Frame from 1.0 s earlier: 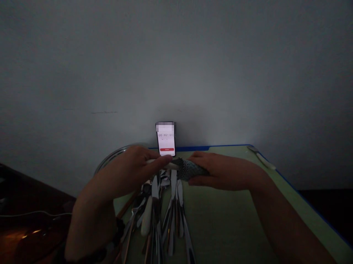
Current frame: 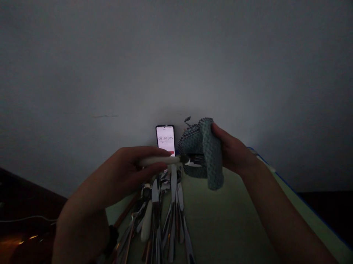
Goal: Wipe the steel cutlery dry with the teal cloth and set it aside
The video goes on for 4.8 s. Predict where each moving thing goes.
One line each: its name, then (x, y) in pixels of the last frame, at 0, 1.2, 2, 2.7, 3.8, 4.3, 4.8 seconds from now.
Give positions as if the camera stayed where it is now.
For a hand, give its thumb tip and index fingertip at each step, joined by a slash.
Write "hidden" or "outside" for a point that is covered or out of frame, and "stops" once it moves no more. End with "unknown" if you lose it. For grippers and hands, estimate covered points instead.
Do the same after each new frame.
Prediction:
teal cloth: (206, 151) (198, 161) (197, 151) (210, 171) (203, 157) (194, 167) (201, 145)
white-handled steel fork: (170, 160) hidden (179, 156) (179, 163) (168, 163) (169, 161) (169, 169)
right hand: (207, 123)/(186, 134) (193, 157)/(189, 157) (193, 147)/(191, 148) (195, 163)/(196, 164) (199, 154)/(196, 152) (193, 172)/(186, 158) (205, 149)/(199, 149)

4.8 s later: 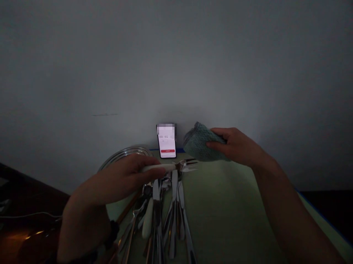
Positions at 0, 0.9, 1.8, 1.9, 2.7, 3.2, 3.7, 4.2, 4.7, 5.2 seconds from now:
teal cloth: (203, 143) (212, 180) (217, 176) (212, 172) (204, 161) (203, 169) (194, 181) (204, 179) (212, 190) (219, 188)
white-handled steel fork: (170, 167) (178, 168) (176, 166) (176, 166) (167, 168) (178, 178) (180, 165) (188, 163) (196, 168) (197, 173)
left hand: (168, 170)/(169, 177) (179, 174)/(180, 175) unknown
right hand: (207, 147)/(201, 147) (193, 171)/(199, 177) (203, 166)/(205, 171) (199, 162)/(203, 167) (202, 152)/(196, 156) (195, 150)/(197, 146) (190, 159)/(189, 157) (191, 168)/(188, 166) (193, 174)/(198, 180) (200, 175)/(203, 178)

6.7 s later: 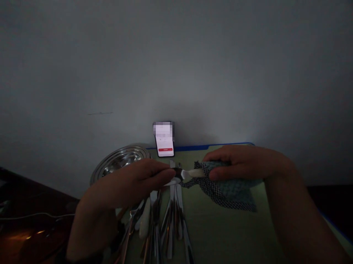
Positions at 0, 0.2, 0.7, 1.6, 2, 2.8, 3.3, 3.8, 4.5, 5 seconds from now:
teal cloth: (226, 189) (223, 189) (219, 187) (208, 184) (208, 190) (211, 180) (210, 188) (217, 195) (207, 193) (202, 196)
white-handled steel fork: (194, 174) (199, 172) (199, 171) (195, 169) (193, 171) (188, 166) (193, 169) (196, 172) (192, 170) (191, 173)
left hand: (175, 175)/(167, 191) (184, 171)/(175, 187) (183, 176)/(177, 190) (184, 175)/(179, 192) (180, 171)/(172, 189) (167, 166)/(162, 184) (180, 169)/(173, 184) (179, 182)/(184, 161) (180, 165)/(168, 176) (181, 171)/(167, 185)
right hand: (209, 180)/(208, 180) (202, 178)/(205, 180) (196, 174)/(202, 177) (192, 173)/(195, 176) (191, 177)/(192, 179) (201, 175)/(193, 168) (194, 176)/(195, 178) (195, 182)/(193, 183) (189, 183)/(192, 182) (187, 186)/(196, 187)

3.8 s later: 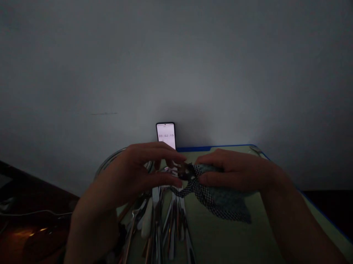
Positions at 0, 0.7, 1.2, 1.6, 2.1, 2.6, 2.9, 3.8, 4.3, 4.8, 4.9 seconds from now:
teal cloth: (219, 197) (209, 194) (205, 197) (206, 196) (208, 207) (198, 189) (199, 192) (198, 190) (198, 190) (199, 192) (204, 192)
white-handled steel fork: (199, 174) (195, 172) (194, 175) (193, 173) (191, 184) (188, 167) (188, 173) stops
left hand: (182, 183)/(187, 163) (183, 167)/(171, 176) (184, 173)/(170, 185) (178, 169)/(166, 182) (182, 185)/(175, 200) (177, 162)/(172, 171) (180, 173)/(176, 185) (177, 167)/(173, 175) (174, 167)/(170, 175) (172, 167)/(166, 178) (168, 166)/(163, 178)
right hand: (198, 183)/(196, 185) (192, 184)/(195, 183) (190, 187)/(198, 188) (190, 185)/(198, 187) (187, 197)/(194, 198) (185, 177)/(187, 179) (185, 186)/(194, 185) (185, 181)/(193, 182) (185, 182)/(191, 181) (185, 183)/(192, 184) (190, 185)/(194, 184)

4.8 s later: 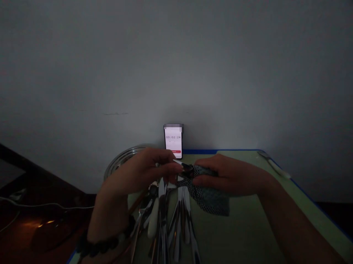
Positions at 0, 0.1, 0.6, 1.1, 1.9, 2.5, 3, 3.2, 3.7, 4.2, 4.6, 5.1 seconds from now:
teal cloth: (208, 194) (213, 193) (215, 185) (211, 182) (212, 188) (216, 186) (220, 190) (219, 188) (225, 216) stops
white-handled steel fork: (197, 172) (198, 173) (198, 171) (197, 168) (199, 167) (192, 168) (194, 172) (189, 170) (191, 155) (246, 165) (267, 156) (261, 155)
left hand: (182, 167)/(176, 178) (178, 167)/(172, 178) (181, 169)/(178, 170) (179, 167)/(178, 175) (191, 168)/(186, 178) (174, 164)/(171, 174) (184, 170)/(175, 182) (181, 167)/(175, 179) (174, 156)/(167, 168) (238, 179)/(234, 157) (232, 198)/(229, 189) (232, 198)/(227, 192)
right hand: (195, 184)/(201, 186) (200, 186)/(203, 185) (202, 183)/(199, 175) (200, 181)/(199, 172) (191, 174)/(193, 178) (196, 173)/(201, 177) (201, 183)/(203, 181) (202, 181)/(202, 178) (219, 191)/(209, 175) (254, 174)/(246, 166) (258, 162)/(259, 155) (259, 163)/(259, 157)

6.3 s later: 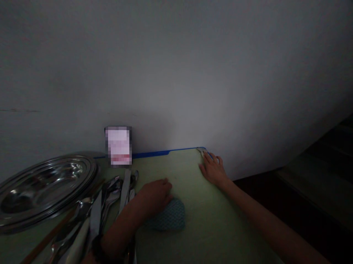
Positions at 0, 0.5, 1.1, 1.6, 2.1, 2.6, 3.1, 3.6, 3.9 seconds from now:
teal cloth: (168, 215) (168, 215) (150, 200) (149, 202) (149, 202) (148, 193) (158, 181) (159, 185) (159, 185)
white-handled steel fork: (204, 155) (205, 155) (205, 162) stops
left hand: (169, 196)/(170, 194) (170, 196)/(171, 194) (106, 200)/(100, 205) (77, 221)/(52, 246) (77, 231)/(83, 231) (134, 209)/(129, 186) (128, 193)/(123, 188) (100, 224)/(111, 198) (92, 251)/(94, 211)
right hand: (201, 165)/(203, 155) (202, 166)/(204, 155) (151, 193)/(149, 180) (152, 192)/(149, 188) (152, 192)/(149, 188) (150, 196)/(148, 180) (161, 183)/(157, 171) (130, 230)/(119, 215) (118, 256)/(114, 231)

